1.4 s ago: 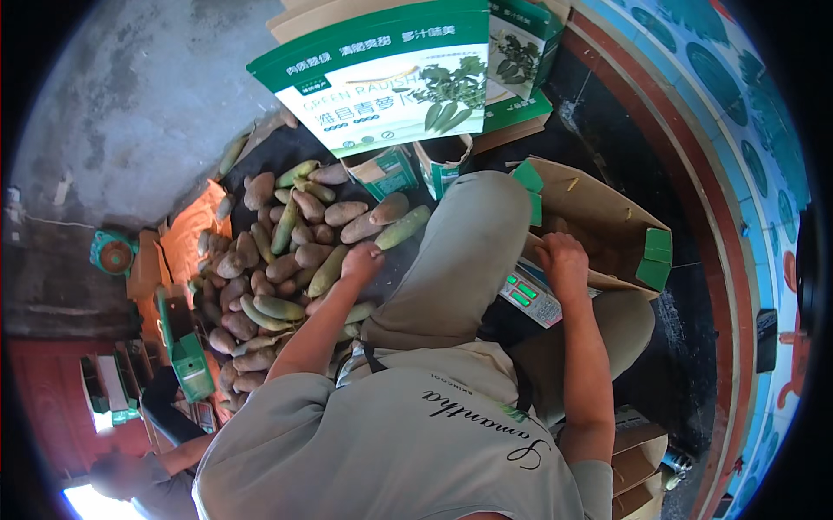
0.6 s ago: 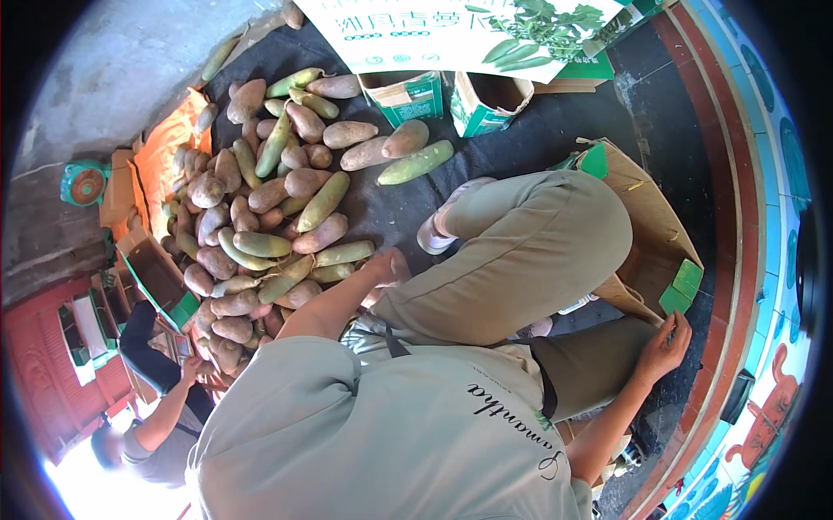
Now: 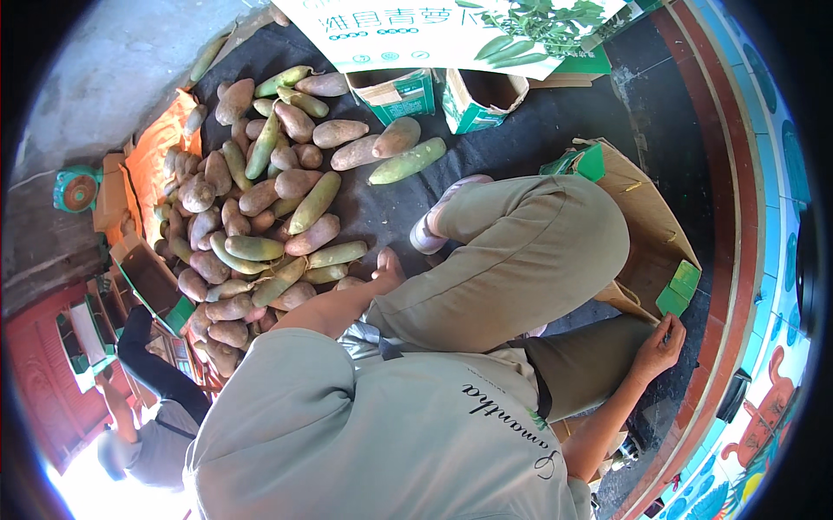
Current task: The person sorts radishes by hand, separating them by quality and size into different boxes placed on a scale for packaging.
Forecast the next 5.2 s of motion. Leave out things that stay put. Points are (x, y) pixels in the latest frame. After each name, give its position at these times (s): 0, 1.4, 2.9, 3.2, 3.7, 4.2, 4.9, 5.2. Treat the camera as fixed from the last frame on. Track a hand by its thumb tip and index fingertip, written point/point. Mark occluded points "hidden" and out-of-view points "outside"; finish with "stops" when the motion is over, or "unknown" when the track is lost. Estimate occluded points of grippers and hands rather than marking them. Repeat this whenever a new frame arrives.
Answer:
brown oval radish: (397, 136) (397, 136) (397, 136) (397, 136) (397, 136) (397, 136) (388, 147) (380, 149)
large reddish radish: hidden (353, 222) (365, 240) stops
left hand: (414, 282)/(391, 253) (347, 209)/(308, 213) (357, 209)/(334, 191) (385, 174)/(364, 146) (393, 160)/(379, 136) (391, 156)/(381, 141) (396, 161)/(378, 160) (368, 162)/(366, 169)
right hand: (671, 318)/(674, 316) (661, 310)/(664, 306) (653, 305)/(655, 303) (650, 304)/(652, 303) (646, 304)/(648, 302) (643, 302)/(645, 301) (606, 295)/(620, 288) (594, 288)/(607, 285)

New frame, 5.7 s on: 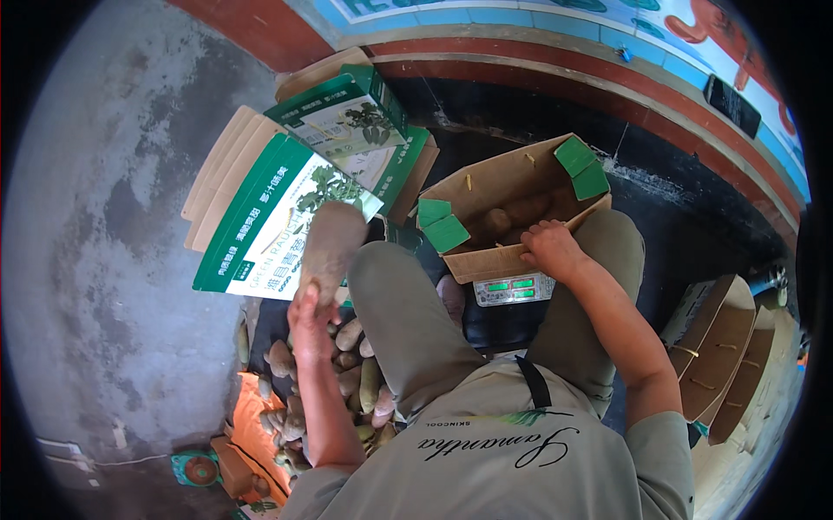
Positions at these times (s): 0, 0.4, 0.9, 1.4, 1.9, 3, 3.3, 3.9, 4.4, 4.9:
brown oval radish: (331, 250) (498, 204) (495, 226) stops
large reddish radish: (390, 377) (390, 377) (390, 377) (390, 377) hidden (401, 386) (403, 387) (397, 380) (360, 335) (398, 209)
left hand: (314, 286)/(325, 280) (484, 212)/(479, 218) (354, 255)/(354, 243) (399, 343)/(399, 343) (419, 366)/(412, 359) (410, 411)/(390, 401) (419, 405)/(401, 397) (411, 384)/(398, 380) (363, 349)/(363, 352) (371, 236)/(364, 227)

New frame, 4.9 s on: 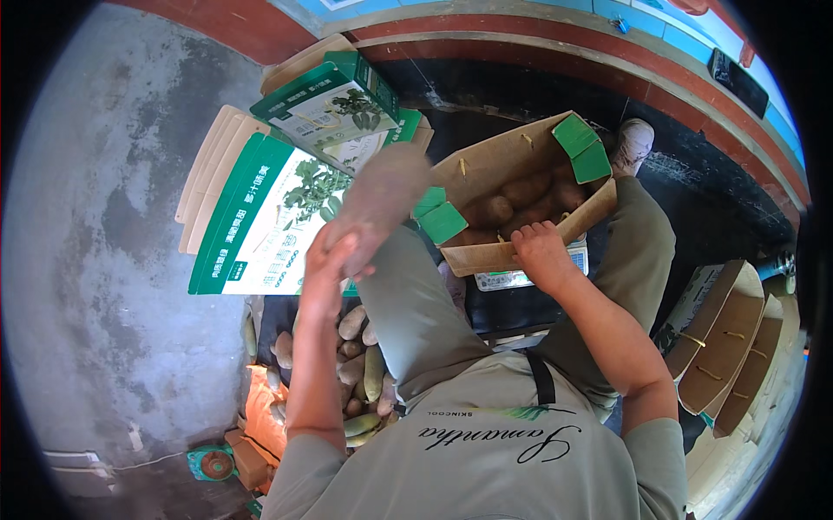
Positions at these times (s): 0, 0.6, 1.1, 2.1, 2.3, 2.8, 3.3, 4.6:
large reddish radish: (379, 204) (516, 201) (531, 224) stops
plump green radish: (380, 317) (380, 317) (380, 317) (416, 305) (419, 304) (425, 304) (409, 292) (521, 187)
left hand: (353, 234)/(349, 222) (496, 207)/(488, 185) (342, 249)/(335, 236) (416, 338)/(405, 337) (418, 332)/(404, 330) (438, 325)/(421, 331) (420, 302)/(422, 311) (497, 203)/(485, 194)
right hand: (522, 255)/(523, 245) (521, 256)/(523, 246) (524, 259)/(519, 243) (580, 199)/(579, 188) (644, 163)/(648, 159) (657, 174)/(661, 176) (637, 175)/(643, 173) (590, 190)/(597, 188)

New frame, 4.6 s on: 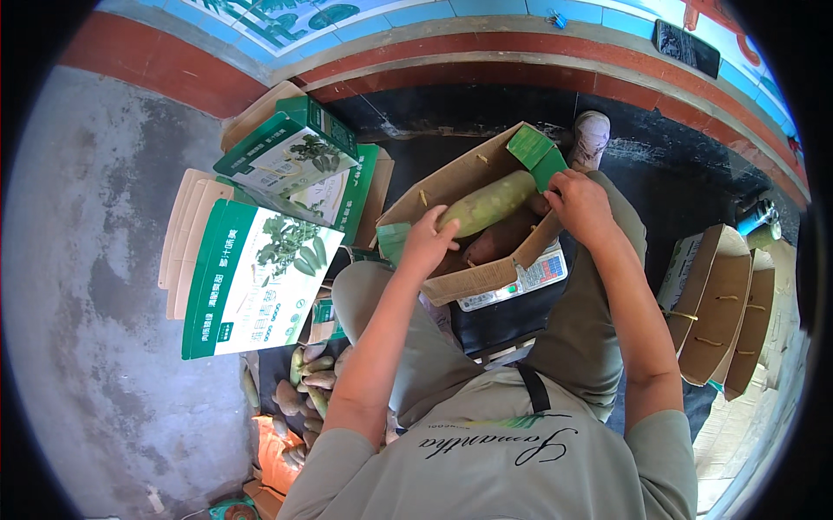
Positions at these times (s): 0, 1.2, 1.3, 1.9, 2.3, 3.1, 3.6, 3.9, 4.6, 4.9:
pale brown radish: (378, 361) (378, 361) (378, 361) (378, 361) (378, 361) (380, 372) (391, 363) (352, 342) (424, 219) (437, 247)
left hand: (464, 227)/(452, 219) (386, 358)/(391, 361) (396, 366)/(401, 369) (420, 374)/(418, 374) (412, 367)/(404, 366) (395, 356)/(388, 341) (398, 365)/(383, 351) (359, 343)/(329, 336) (433, 234)/(401, 195) (393, 244)/(366, 216)
right hand: (554, 197)/(561, 193) (562, 193)/(566, 190) (560, 190)/(565, 188) (594, 153)/(592, 164) (630, 127)/(623, 142) (626, 134)/(624, 149) (609, 145)/(606, 159) (579, 163)/(578, 172) (552, 181)/(558, 182) (552, 180)/(558, 181)

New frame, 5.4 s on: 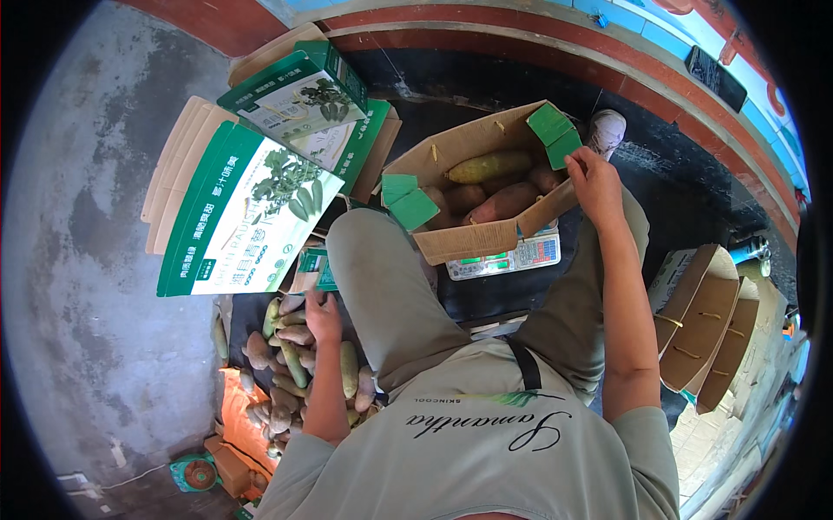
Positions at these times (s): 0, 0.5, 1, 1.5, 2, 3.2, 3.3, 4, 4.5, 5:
long green radish: (349, 369) (349, 369) (349, 369) (349, 369) (349, 369) (351, 371) (353, 368) (347, 365) (347, 364) (351, 348)
left hand: (333, 298)/(319, 287) (380, 379)/(373, 370) (412, 376)/(402, 362) (409, 374)/(396, 359) (397, 388)/(377, 375) (377, 386)/(363, 390) (377, 392)/(365, 394) (369, 382)/(367, 387) (374, 378)/(361, 382) (385, 348)/(392, 357)
right hand: (572, 161)/(577, 163) (569, 165)/(575, 166) (560, 179)/(566, 178) (560, 182)/(567, 182) (568, 177)/(573, 175) (573, 177)/(578, 177) (566, 177)/(572, 176) (564, 181)/(570, 182) (560, 181)/(565, 181) (567, 180)/(573, 180)

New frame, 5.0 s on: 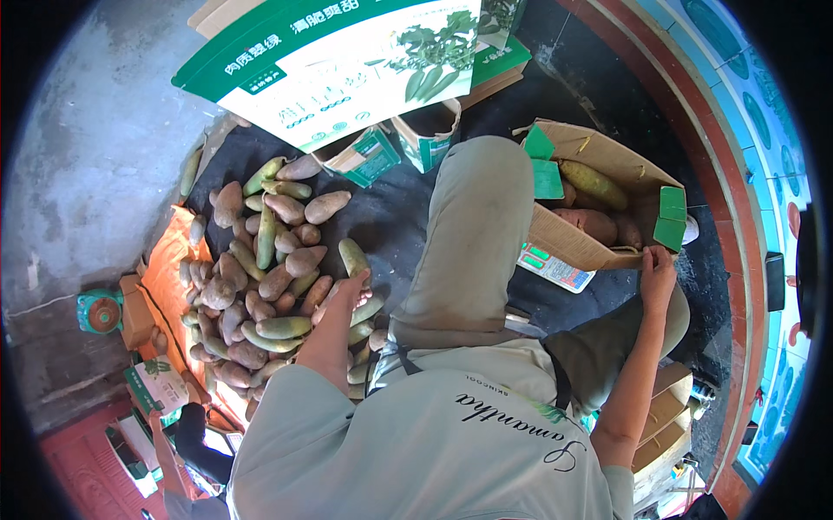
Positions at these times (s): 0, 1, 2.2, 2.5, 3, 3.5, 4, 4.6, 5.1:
long green radish: (354, 261) (394, 230) stops
green radish with thin root: (367, 309) hidden (355, 209) (488, 134) (581, 198) stops
left hand: (370, 272)/(369, 283) (382, 316)/(373, 294) (353, 214)/(336, 199) (455, 130)/(436, 104) (473, 141)/(468, 116) (349, 261)/(344, 259) (385, 309)/(378, 299) (394, 286)/(385, 267) (396, 285)/(386, 261)
right hand: (650, 249)/(652, 252) (636, 252)/(639, 253) (634, 248)/(638, 252) (631, 247)/(635, 250) unknown

